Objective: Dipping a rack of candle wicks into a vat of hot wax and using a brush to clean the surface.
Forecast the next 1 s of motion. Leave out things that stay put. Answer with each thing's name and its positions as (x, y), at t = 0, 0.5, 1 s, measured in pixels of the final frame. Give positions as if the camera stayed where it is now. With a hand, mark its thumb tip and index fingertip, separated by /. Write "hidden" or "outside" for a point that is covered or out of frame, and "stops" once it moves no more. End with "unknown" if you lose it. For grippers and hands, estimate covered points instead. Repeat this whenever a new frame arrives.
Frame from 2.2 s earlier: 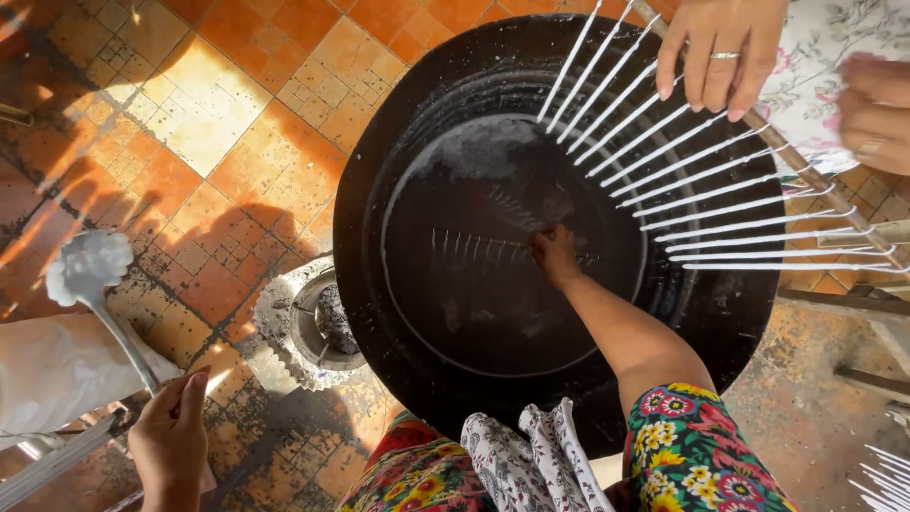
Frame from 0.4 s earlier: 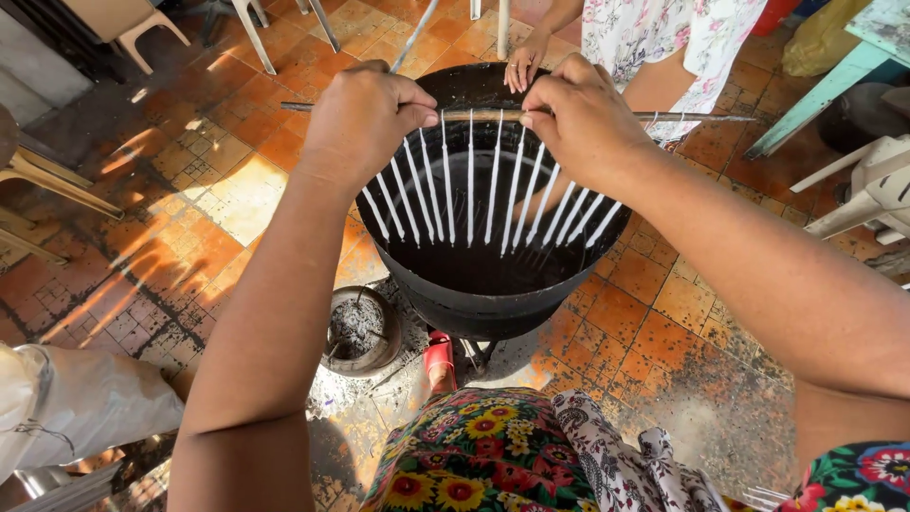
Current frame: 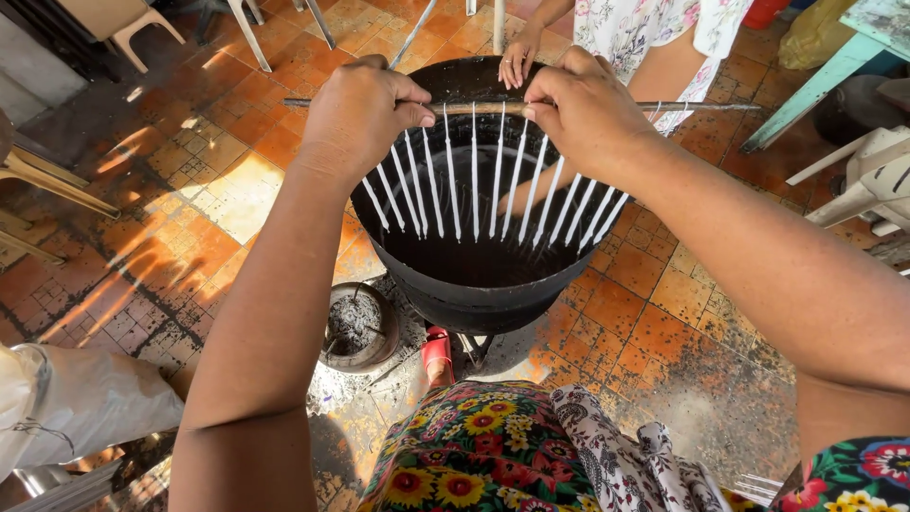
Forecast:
wooden stick rack of white candle wicks: (491, 154) (495, 144) (497, 121)
wax-coated metal ladle: (415, 28) (416, 14) outside
left hand: (435, 116)/(428, 100) (435, 98)/(423, 97) (427, 77)/(409, 24)
right hand: (529, 110)/(535, 108) (586, 63)/(579, 54) (570, 99)/(575, 95)

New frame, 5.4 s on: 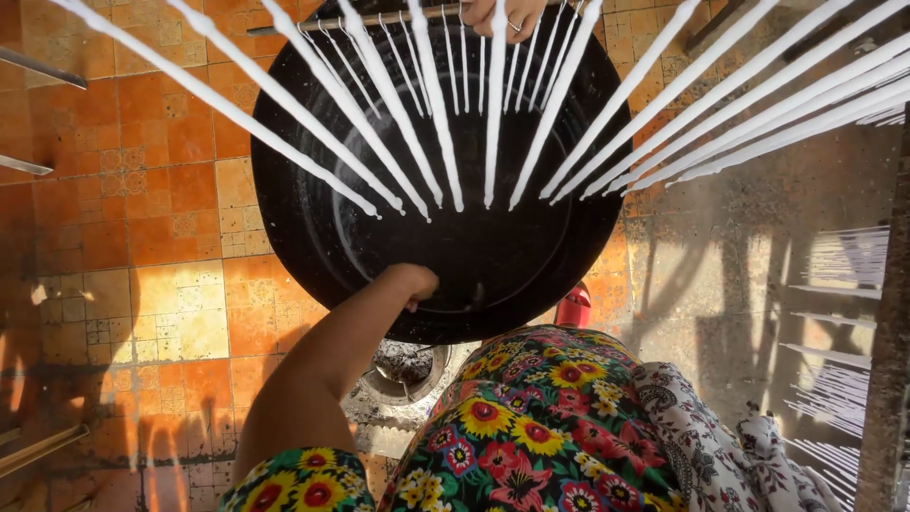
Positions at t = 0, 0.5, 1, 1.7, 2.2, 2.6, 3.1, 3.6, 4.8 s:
wooden stick rack of white candle wicks: hidden (602, 42) (542, 131) (519, 185) (542, 199) (537, 209) (530, 205) (526, 209) (503, 167)
wax-coated metal ladle: (458, 304) (383, 252) (363, 270) (207, 430) (369, 100) (335, 153) (334, 156) (320, 190) hidden
left hand: (427, 294)/(417, 309) (361, 272)/(360, 265) (398, 330)/(382, 309) (352, 400)/(317, 366) (463, 209)/(462, 205) (445, 239)/(432, 218) (444, 242)/(418, 225) (427, 244)/(415, 245) unknown

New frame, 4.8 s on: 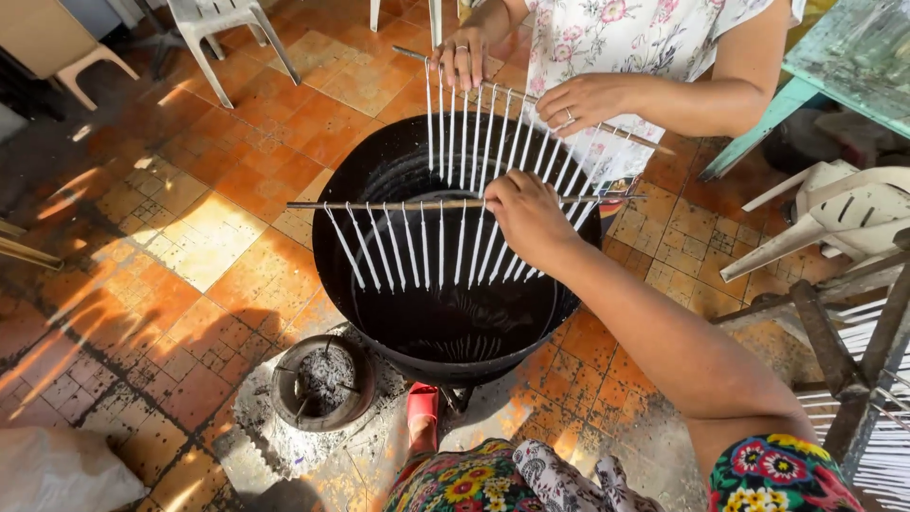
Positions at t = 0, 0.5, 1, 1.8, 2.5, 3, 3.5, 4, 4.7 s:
wooden stick rack of white candle wicks: (462, 235) (470, 229) (462, 245) (465, 292) (457, 288) (460, 264) (463, 237) (461, 244) (450, 197)
wax-coated metal ladle: hidden hidden (311, 480) (295, 495) (235, 449) (251, 221) (445, 137) (437, 146) (414, 64)
right hand: (488, 204)/(491, 207) (496, 199)/(499, 202) (496, 227)/(497, 227) (486, 283)/(484, 284) (473, 274)/(474, 273) (483, 258)/(485, 257) (484, 218)/(488, 223) (511, 229)/(515, 192) (542, 162)/(537, 134)

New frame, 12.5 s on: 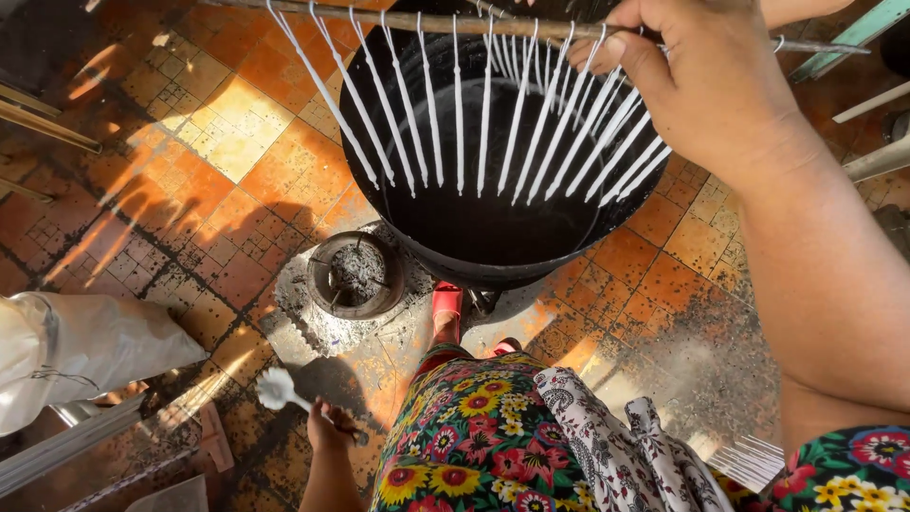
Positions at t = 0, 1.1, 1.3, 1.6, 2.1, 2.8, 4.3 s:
wooden stick rack of white candle wicks: (505, 100) hidden hidden (493, 136) (499, 195) (499, 202) (500, 158)
wax-coated metal ladle: (299, 401) (268, 428) (276, 424) (287, 415) (296, 398) (381, 149) (534, 77)
left hand: (318, 395)/(323, 407) (293, 422)/(302, 435) (299, 419)/(308, 433) (310, 415)/(320, 428) (317, 399)/(325, 413) (369, 205)/(378, 192) (478, 145)/(475, 138)

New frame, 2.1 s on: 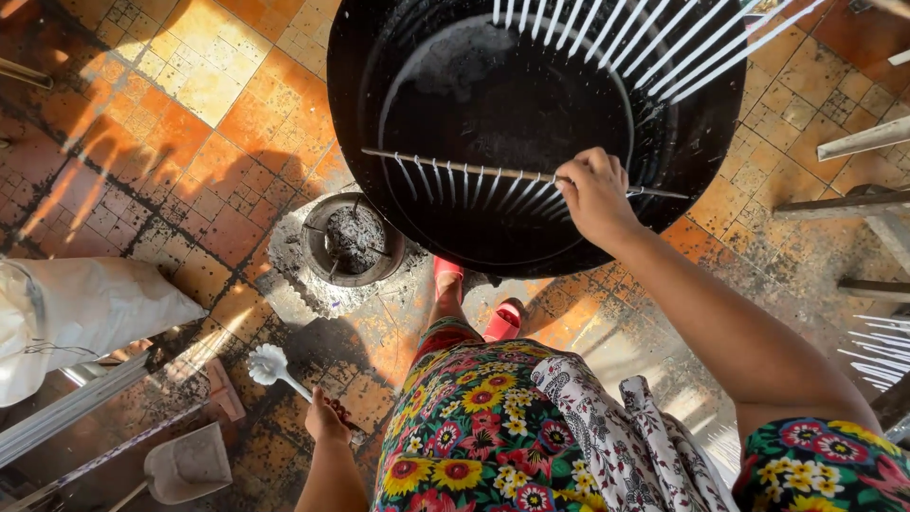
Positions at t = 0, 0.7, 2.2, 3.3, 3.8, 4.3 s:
wooden stick rack of white candle wicks: (512, 185) (507, 172) (518, 152) (524, 184) (533, 185) (529, 163)
wax-coated metal ladle: (296, 385) (375, 133) (568, 55) (585, 60) (611, 47) outside
left hand: (317, 385)/(326, 400) (363, 207)/(372, 189) (493, 138)/(490, 130) (501, 157)/(490, 151) (513, 154)/(484, 139) (501, 122)/(473, 123)
right hand: (560, 185)/(558, 182) (533, 169)/(535, 166) (568, 141)/(569, 141) (589, 180)/(603, 134) (586, 63)/(560, 70) outside

